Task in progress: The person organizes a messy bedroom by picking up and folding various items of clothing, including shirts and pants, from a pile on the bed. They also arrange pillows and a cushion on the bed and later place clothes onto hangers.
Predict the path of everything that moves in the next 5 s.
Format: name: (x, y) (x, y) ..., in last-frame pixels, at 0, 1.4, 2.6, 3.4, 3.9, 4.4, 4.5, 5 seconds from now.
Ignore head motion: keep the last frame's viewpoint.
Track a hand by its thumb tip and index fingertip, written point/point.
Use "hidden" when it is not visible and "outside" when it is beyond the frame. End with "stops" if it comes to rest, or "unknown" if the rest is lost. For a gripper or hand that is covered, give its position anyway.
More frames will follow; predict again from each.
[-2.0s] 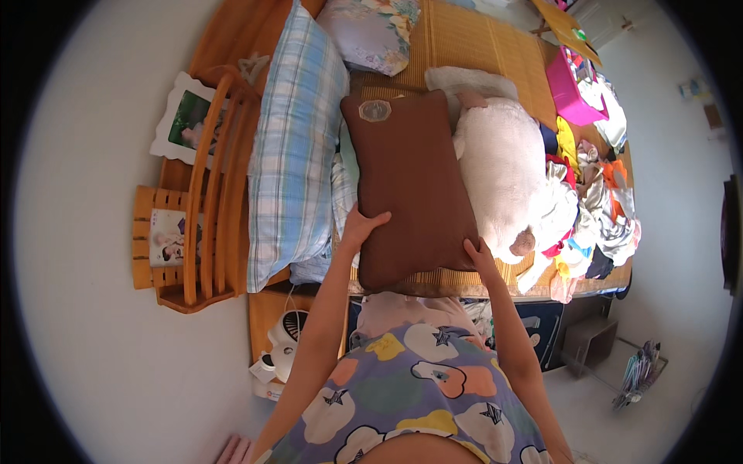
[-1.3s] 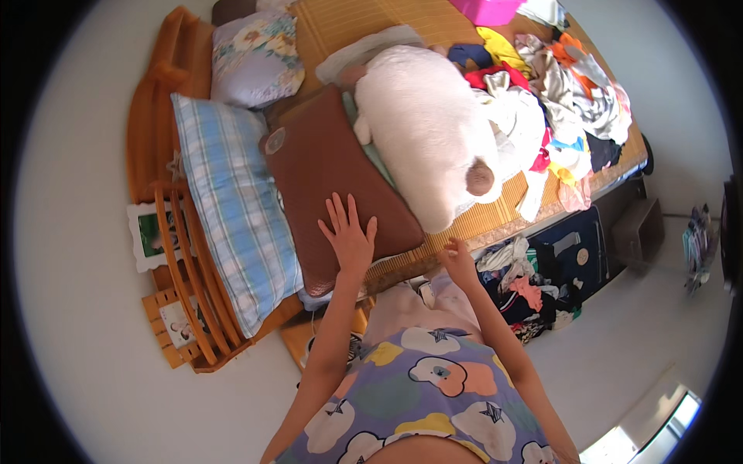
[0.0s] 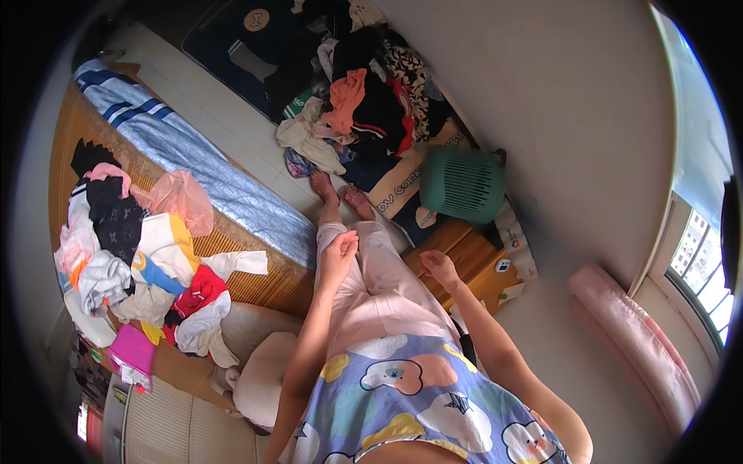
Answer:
bunch of orange, black and pale blue clothes: (360, 99) (383, 133) (399, 182) (363, 208) (122, 457) (151, 300) stops
left hand: (356, 243)/(355, 233) (393, 162)/(390, 163) (381, 227)/(382, 224) (381, 239)/(374, 218) outside (193, 267)/(195, 266) (239, 218)/(235, 215) (366, 208)/(365, 204)
right hand: (423, 259)/(420, 255) (422, 173)/(419, 172) (445, 188)/(438, 176) (405, 295)/(402, 283) (232, 428)/(169, 419) (250, 269)/(233, 253) (278, 233)/(266, 220) (394, 197)/(390, 193)

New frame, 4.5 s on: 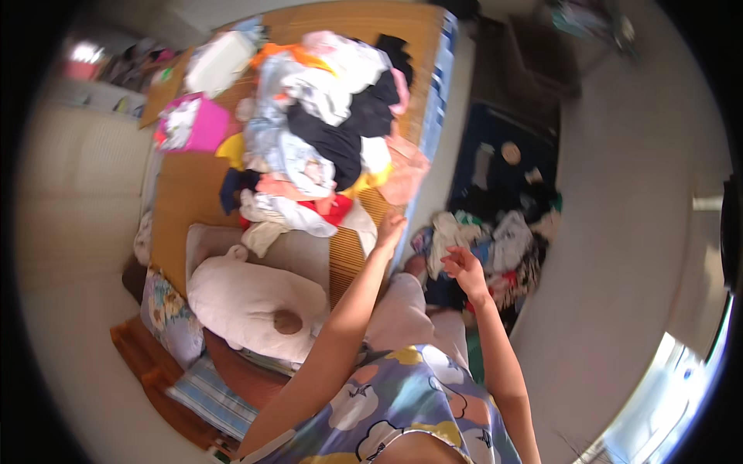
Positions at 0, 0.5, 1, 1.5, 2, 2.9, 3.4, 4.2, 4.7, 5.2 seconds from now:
cream ribbed garment: (448, 235) (448, 235) (444, 233) (470, 305) (471, 317) (438, 290) (440, 287) (488, 310) (497, 305) (329, 222)
blue floral garment: (421, 240) (421, 240) (421, 240) (421, 240) (459, 265) (461, 260) (461, 260) (490, 282) hidden hidden
bunch of black and red-white clothes: (484, 279) (484, 279) (484, 279) (484, 279) (484, 279) (484, 279) (481, 280) (512, 338) (518, 319) (279, 148)
left hand: (397, 222)/(393, 216) (424, 308)/(425, 306) (431, 250)/(425, 245) (437, 294)/(440, 289) (444, 300)/(444, 297) (420, 308)/(413, 303) (424, 303)/(419, 301) (465, 333)/(463, 329) (493, 340)/(488, 303) (216, 171)/(208, 146)
right hand: (442, 265)/(441, 251) (453, 322)/(452, 318) (451, 320)/(449, 318) (465, 321)/(467, 319) (471, 335)/(472, 338) (437, 328)/(439, 319) (474, 297)/(484, 292) (497, 359)/(509, 347) (487, 354)/(498, 322) (375, 227)/(363, 201)

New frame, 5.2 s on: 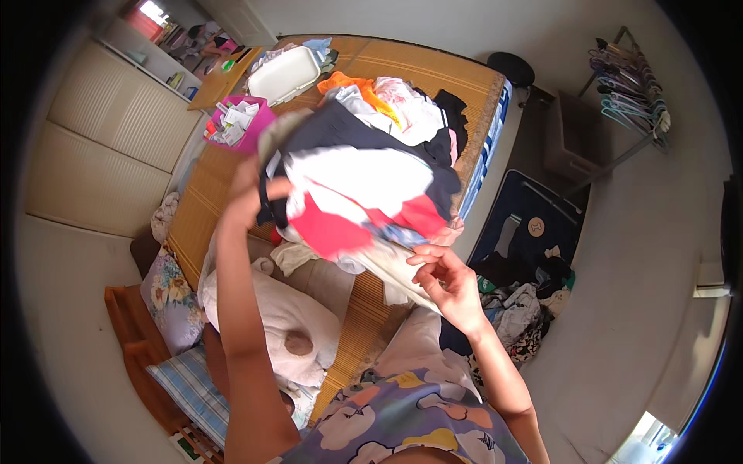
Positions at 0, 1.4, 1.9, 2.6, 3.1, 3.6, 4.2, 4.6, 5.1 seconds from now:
cream ribbed garment: (389, 267) (374, 245) stops
gray plaid shirt: (541, 319) (541, 319) (533, 325) (486, 323) (467, 342) (458, 336) (491, 319) hidden hidden
white line-patterned garment: (518, 311) (518, 311) (518, 311) (518, 311) (518, 311) (479, 311) (514, 307) (498, 297) (495, 293)
bright blue garment: (485, 318) (485, 318) (485, 318) (485, 318) (485, 318) (476, 336) (506, 352) (477, 335) (476, 332)
light blue cartoon pants with black garment: hidden hidden (500, 302) (500, 302) (500, 302) (508, 320) (526, 300) (526, 300) (516, 307)
camouflage patterned pants: (525, 342) (525, 342) (525, 342) (480, 334) (444, 326) (442, 324) (453, 325) (443, 320) (436, 321)
left hand: (292, 188)/(285, 159) (468, 343)/(472, 340) (481, 338)/(483, 336) (473, 351)/(471, 350) (450, 361)/(453, 361) (443, 353)/(445, 352) (483, 337)/(470, 339) (476, 341)/(470, 335) (474, 335)/(468, 330)
right hand: (424, 279)/(420, 255) (497, 364)/(498, 363) (524, 325)/(540, 330) (464, 361)/(464, 360) (497, 351)/(500, 346) (489, 351)/(491, 344) (486, 357)/(491, 354) (507, 326)/(509, 325) (511, 328)/(520, 322)

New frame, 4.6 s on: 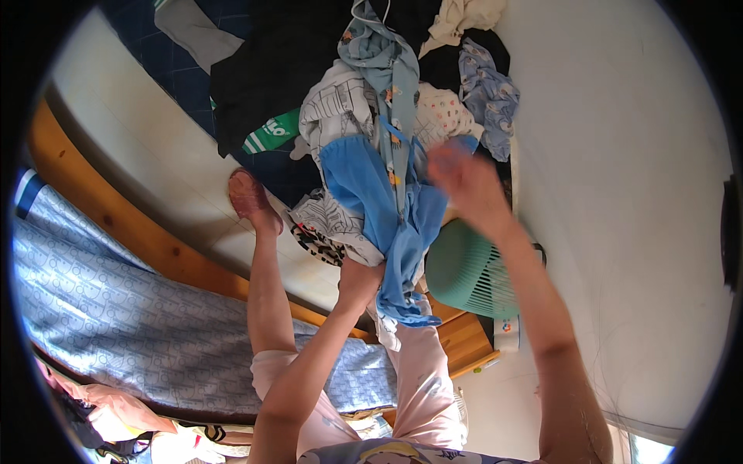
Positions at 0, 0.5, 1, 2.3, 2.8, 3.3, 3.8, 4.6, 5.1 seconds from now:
white line-patterned garment: (337, 128) (325, 114) (301, 174) hidden hidden hidden hidden hidden hidden
bright blue garment: (389, 215) (380, 213) (391, 346) hidden hidden hidden hidden hidden hidden
light blue cartoon pants with black garment: (385, 75) (404, 91) (545, 331) hidden hidden hidden (90, 422) stops
camouflage patterned pants: (319, 238) (316, 236) (268, 239) (270, 166) (270, 166) (270, 166) (270, 166) (270, 166) (229, 185)
left hand: (396, 258)/(377, 235) (381, 254)/(365, 231) (374, 392)/(366, 375) unknown
right hand: (428, 181)/(432, 163) (440, 148)/(449, 113) (535, 402)/(543, 379) unknown

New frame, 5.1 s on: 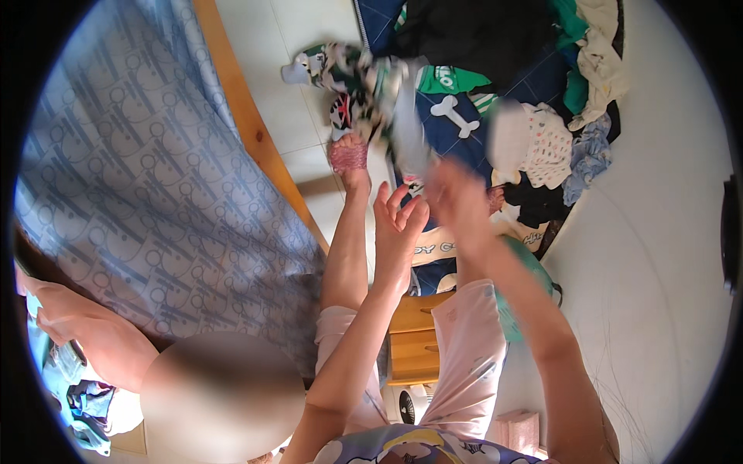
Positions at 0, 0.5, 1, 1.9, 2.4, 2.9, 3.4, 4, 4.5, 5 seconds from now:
camouflage patterned pants: (366, 99) (478, 212) (435, 200) (450, 219) (419, 227) (501, 332) hidden hidden hidden hidden
black garment: (470, 32) (467, 34) (475, 194) hidden hidden hidden hidden hidden hidden hidden
green and gray jacket: (453, 80) (453, 80) (453, 80) (492, 197) (452, 192) (489, 231) outside hidden hidden hidden
white dotted garment: (534, 144) (534, 144) (534, 144) (534, 144) (534, 151) (552, 260) (535, 443) hidden hidden hidden
left hand: (424, 205)/(402, 184) (442, 262)/(445, 255) (469, 288)/(482, 272) (472, 267)/(503, 241) (444, 264)/(454, 250) (470, 327)/(460, 297) outside unknown
right hand: (432, 187)/(431, 169) (484, 57)/(481, 36) (504, 170)/(508, 165) (511, 266)/(504, 255) (498, 173)/(503, 166) (552, 334)/(553, 319) outside unknown

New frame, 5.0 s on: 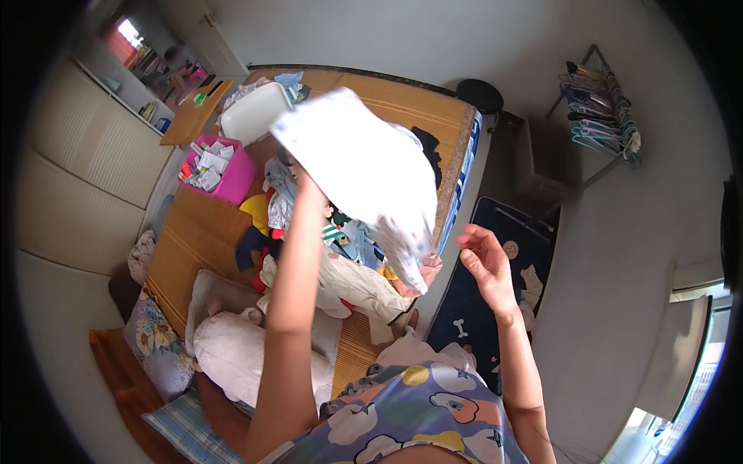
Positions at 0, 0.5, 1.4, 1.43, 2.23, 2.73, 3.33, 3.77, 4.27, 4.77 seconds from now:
white dotted garment: (366, 174) (339, 177) (339, 177) (339, 177) hidden hidden hidden hidden hidden hidden
cream cherry-print pants: (529, 292) (529, 292) (529, 292) (529, 292) (512, 310) (490, 294) (498, 299) (505, 281) (491, 233) (506, 247)
blue-gray printed pants with black garment: (510, 356) (510, 356) (510, 356) (510, 356) (510, 356) (510, 354) (489, 329) (487, 318) (479, 254) (479, 271)
teal green shirt: (511, 294) (511, 294) (511, 294) (511, 294) (511, 294) (511, 294) (511, 294) (511, 294) (450, 304) (488, 329)
left hand: (312, 131)/(324, 124) (374, 211)/(364, 185) (497, 324)/(500, 318) (495, 326)/(499, 321) (487, 314)/(482, 309) (476, 310)/(469, 303) (480, 321)/(475, 322) (480, 320)/(473, 319) (468, 259)/(464, 256) (473, 282)/(466, 273)
right hand: (462, 253)/(465, 231) (470, 297)/(473, 286) (507, 357)/(506, 353) (505, 357)/(504, 353) (493, 325)/(496, 328) (505, 345)/(514, 338) (495, 342)/(493, 344) (478, 324)/(483, 321) (457, 322)/(455, 326) (479, 346)/(479, 343)

